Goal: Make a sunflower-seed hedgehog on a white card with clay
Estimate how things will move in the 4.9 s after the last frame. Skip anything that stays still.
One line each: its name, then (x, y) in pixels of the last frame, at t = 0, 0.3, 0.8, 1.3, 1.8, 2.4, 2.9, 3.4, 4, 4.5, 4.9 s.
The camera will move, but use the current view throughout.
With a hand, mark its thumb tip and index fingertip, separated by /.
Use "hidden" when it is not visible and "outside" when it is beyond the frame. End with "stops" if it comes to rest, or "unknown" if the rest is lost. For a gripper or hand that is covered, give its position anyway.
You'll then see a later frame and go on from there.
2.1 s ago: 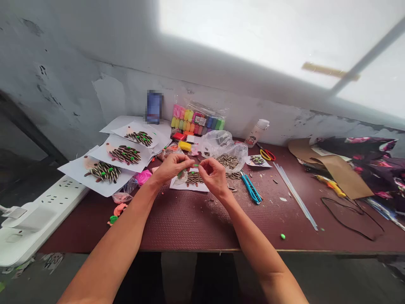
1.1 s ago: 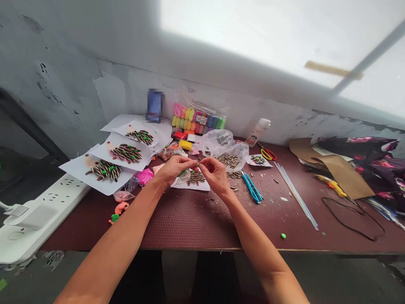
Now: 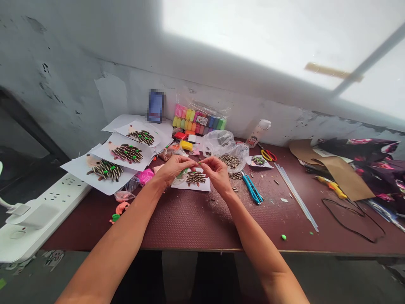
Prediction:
small green clay bit: (198, 163) (198, 166) (197, 166) (200, 165) (199, 171) (199, 171) (200, 170) (196, 175) stops
left hand: (199, 163)/(197, 167) (199, 169)/(199, 168) (198, 172)/(202, 172) (198, 162)/(196, 165) (195, 154)/(188, 161) (195, 158)/(192, 160) (194, 161)/(194, 159) (197, 157)/(190, 162) stops
right hand: (200, 163)/(202, 164) (198, 165)/(199, 167) (197, 166)/(198, 166) (200, 164)/(201, 166) (199, 170)/(201, 175) (200, 172)/(199, 173) (202, 171)/(198, 172) (197, 176)/(194, 176) stops

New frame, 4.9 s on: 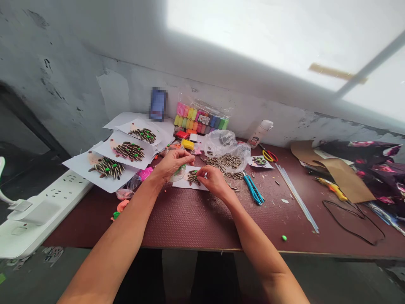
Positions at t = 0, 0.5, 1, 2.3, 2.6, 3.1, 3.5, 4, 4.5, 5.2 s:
small clear bag of green clay: (179, 172) (179, 172) (180, 172) (179, 173) (179, 173) (182, 174) (187, 175) (183, 167) (191, 164) (193, 165)
left hand: (199, 158)/(193, 162) (198, 157)/(192, 162) (199, 158)/(193, 162) (199, 158)/(193, 162) (199, 157)/(192, 164) (200, 160)/(195, 166) (205, 163)/(199, 172) (192, 147)/(190, 159) (201, 161)/(195, 159) (202, 163)/(196, 159)
right hand: (199, 177)/(195, 177) (201, 178)/(196, 178) (200, 178)/(196, 180) (199, 175)/(194, 175) (199, 171)/(197, 174) (199, 165)/(199, 165) (200, 167)/(200, 169) (188, 179)/(186, 180) (201, 168)/(195, 167) (198, 170)/(196, 170)

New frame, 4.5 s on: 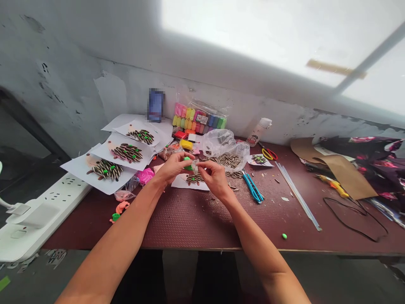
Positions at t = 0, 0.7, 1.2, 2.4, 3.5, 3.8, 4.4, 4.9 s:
small clear bag of green clay: (189, 164) (192, 164) (191, 165) (191, 163) (181, 164) (188, 172) stops
left hand: (199, 161)/(193, 159) (200, 163)/(194, 159) (195, 169)/(195, 159) (196, 168)/(195, 160) (185, 160)/(192, 154) (191, 166)/(198, 166) (201, 164)/(197, 167) (200, 163)/(198, 167)
right hand: (199, 168)/(193, 166) (197, 170)/(195, 170) (197, 170)/(193, 168) (197, 169)/(194, 169) (206, 159)/(201, 159) (201, 162)/(202, 164) stops

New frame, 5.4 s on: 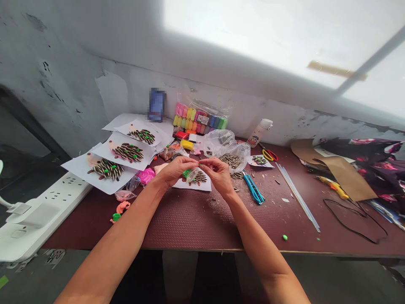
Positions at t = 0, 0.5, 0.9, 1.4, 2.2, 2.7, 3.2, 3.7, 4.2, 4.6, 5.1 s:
small clear bag of green clay: (190, 174) (189, 166) (191, 171) (192, 174) (187, 177) (186, 177) (186, 166) (189, 169) stops
left hand: (203, 165)/(201, 170) (197, 156)/(197, 160) (198, 162)/(197, 163) (201, 167)/(202, 167) (200, 167)/(199, 171) (202, 168)/(197, 169) (194, 154)/(190, 158) (199, 155)/(193, 158) (198, 153)/(192, 157) (192, 152)/(189, 157) (190, 151)/(189, 157)
right hand: (199, 164)/(198, 163) (197, 167)/(198, 169) (202, 163)/(202, 166) (203, 164)/(201, 165) (197, 167)/(198, 169) (196, 169)/(197, 167) (190, 174)/(187, 177) (198, 172)/(196, 171) (194, 170)/(193, 171) (196, 169)/(192, 171) (191, 172)/(193, 172)

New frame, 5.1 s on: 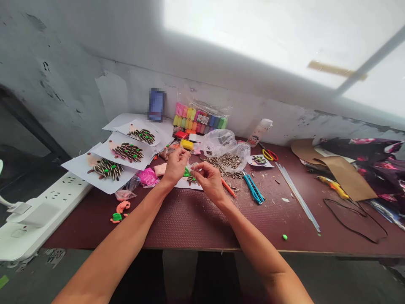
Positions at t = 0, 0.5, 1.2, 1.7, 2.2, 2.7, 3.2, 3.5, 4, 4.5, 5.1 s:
right hand: (191, 172)/(193, 172) (193, 171)/(194, 173) (190, 172)/(187, 170) (189, 175)/(183, 174) (192, 172)/(191, 176) (192, 172)/(189, 175) (191, 174)/(186, 174) (187, 175)/(184, 173) (187, 175)/(186, 175) (188, 174)/(187, 170) (188, 175)/(190, 178)

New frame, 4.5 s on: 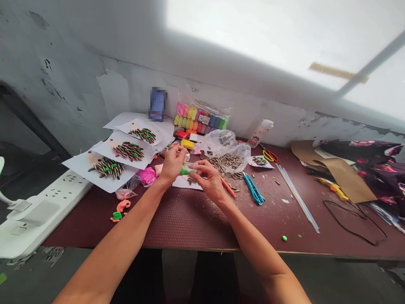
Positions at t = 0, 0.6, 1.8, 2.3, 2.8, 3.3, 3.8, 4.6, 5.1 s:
small clear bag of green clay: (187, 170) (186, 171) (191, 178) (189, 177) (189, 180) (188, 182) (188, 178) (187, 175) (186, 175)
left hand: (188, 148)/(186, 153) (189, 149)/(186, 154) (206, 161)/(197, 171) (206, 164)/(197, 168) (204, 164)/(195, 171) (203, 166)/(196, 172) (200, 164)/(201, 165) (200, 161)/(197, 162) (200, 161)/(196, 162)
right hand: (189, 173)/(187, 170) (189, 174)/(190, 178) (203, 161)/(202, 161) (201, 163)/(199, 159) (200, 164)/(199, 162) (206, 163)/(206, 164) (205, 165)/(203, 166) (200, 163)/(199, 163) (203, 161)/(207, 169)

